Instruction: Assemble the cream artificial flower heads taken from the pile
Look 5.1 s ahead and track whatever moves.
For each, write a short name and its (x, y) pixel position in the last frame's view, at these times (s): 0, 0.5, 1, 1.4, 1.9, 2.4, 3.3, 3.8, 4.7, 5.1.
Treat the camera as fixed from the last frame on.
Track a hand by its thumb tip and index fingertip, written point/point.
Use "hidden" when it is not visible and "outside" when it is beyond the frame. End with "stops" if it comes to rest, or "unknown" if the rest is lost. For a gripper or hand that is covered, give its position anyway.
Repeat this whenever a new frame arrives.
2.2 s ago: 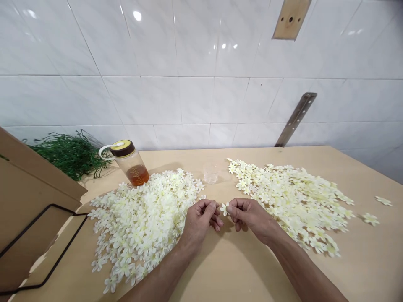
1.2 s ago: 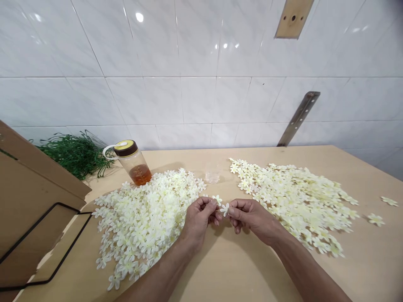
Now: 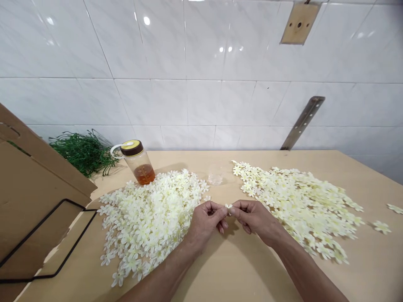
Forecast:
left hand: (229, 209)/(225, 214) (226, 204)/(226, 213) (222, 202)/(222, 211) (220, 200)/(219, 209) (222, 202)/(221, 210) (224, 203)/(223, 212) (219, 200)/(217, 208) (222, 202)/(220, 212) (224, 204)/(225, 212) (225, 205)/(221, 208)
right hand: (230, 210)/(233, 219) (231, 208)/(237, 219) (233, 202)/(236, 216) (236, 200)/(235, 209) (230, 199)/(227, 200) (227, 209)/(232, 219) (233, 200)/(236, 215) (226, 197)/(225, 195) (225, 207)/(233, 219) (225, 206)/(229, 217)

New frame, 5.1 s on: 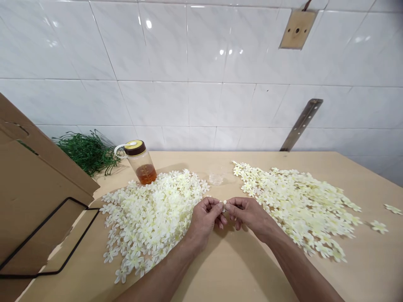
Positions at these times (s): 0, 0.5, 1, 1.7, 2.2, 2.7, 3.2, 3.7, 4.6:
left hand: (226, 204)/(222, 207) (224, 202)/(224, 209) (220, 198)/(218, 206) (227, 204)/(226, 212) (223, 202)/(223, 208) (222, 201)/(222, 208) (223, 202)/(221, 204) (227, 206)/(224, 207) (222, 205)/(220, 206)
right hand: (225, 205)/(229, 215) (225, 208)/(231, 218) (233, 202)/(235, 212) (229, 194)/(227, 193) (224, 207)/(228, 217) (228, 201)/(236, 214) (236, 193)/(242, 207) (231, 191)/(228, 191) (226, 208)/(233, 219)

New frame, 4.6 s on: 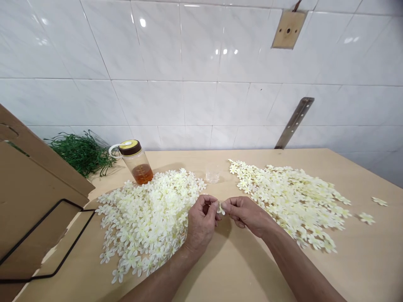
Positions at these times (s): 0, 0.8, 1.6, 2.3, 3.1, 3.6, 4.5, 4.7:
cream artificial flower head: (221, 208) (219, 203) (222, 205) (220, 199) (221, 205) (225, 207) stops
left hand: (218, 202)/(216, 204) (219, 201)/(217, 206) (217, 197)/(219, 210) (217, 198)/(217, 206) (221, 202)/(220, 209) (218, 199)/(219, 207) (219, 201)/(219, 208) (221, 202)/(222, 210)
right hand: (222, 205)/(229, 215) (221, 199)/(223, 210) (223, 198)/(230, 213) (232, 191)/(234, 202) (223, 204)/(223, 211) (225, 202)/(232, 212) (227, 201)/(228, 205) (226, 202)/(225, 206)

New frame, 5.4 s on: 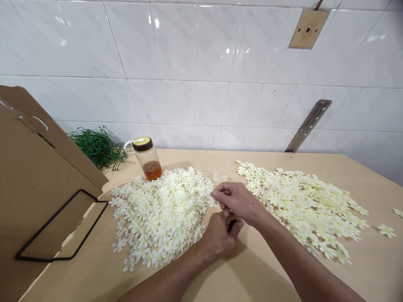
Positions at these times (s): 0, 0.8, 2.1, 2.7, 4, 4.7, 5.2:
cream artificial flower head: hidden hidden hidden (275, 197) (260, 196) (252, 197) (246, 189)
left hand: (241, 225)/(242, 232) (240, 220)/(245, 224) (242, 219)/(243, 224) (247, 219)/(245, 225) (258, 193)/(255, 199) (253, 193)/(251, 199) (247, 189)/(241, 192)
right hand: (212, 193)/(215, 200) (273, 191)/(272, 192) (280, 216)/(272, 214) (280, 199)/(277, 199) (267, 198)/(261, 193) (255, 191)/(250, 194) (249, 182)/(248, 193)

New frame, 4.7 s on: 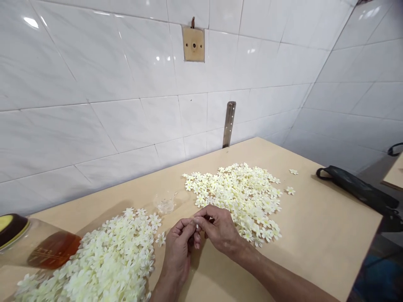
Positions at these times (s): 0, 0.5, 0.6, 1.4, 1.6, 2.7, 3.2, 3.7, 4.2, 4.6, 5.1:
cream artificial flower head: (197, 226) (191, 217) (190, 220) (188, 221) (188, 222) (186, 218) (188, 219) (188, 222) (192, 221) stops
left hand: (196, 221)/(198, 226) (190, 218)/(188, 221) (190, 218)/(189, 224) (184, 217)/(186, 231) (184, 217)/(186, 231) (185, 217)/(187, 221) (182, 216)/(189, 225) (185, 218)/(186, 221) (189, 219)/(189, 221) (184, 217)/(191, 223) (188, 220)/(188, 221)
right hand: (198, 218)/(195, 222) (190, 209)/(193, 221) (191, 212)/(195, 223) (190, 223)/(186, 220) (191, 223)/(198, 233) (190, 220)/(185, 217) (193, 217)/(188, 218) (192, 224)/(187, 219) (195, 223)/(192, 222) (194, 220)/(200, 228) (194, 223)/(188, 217)

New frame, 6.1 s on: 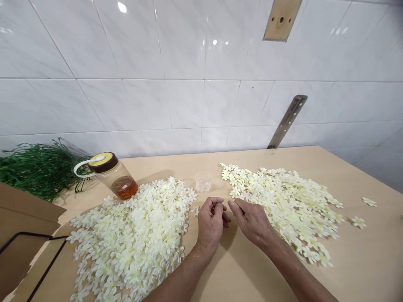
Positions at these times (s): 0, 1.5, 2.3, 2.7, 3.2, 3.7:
left hand: (222, 204)/(224, 203) (228, 203)/(230, 212) (227, 201)/(229, 210) (229, 203)/(232, 214) stops
right hand: (232, 204)/(238, 219) (236, 208)/(228, 198) (230, 208)/(225, 198) (234, 204)/(228, 202) (232, 206)/(225, 203) (233, 208)/(227, 201)

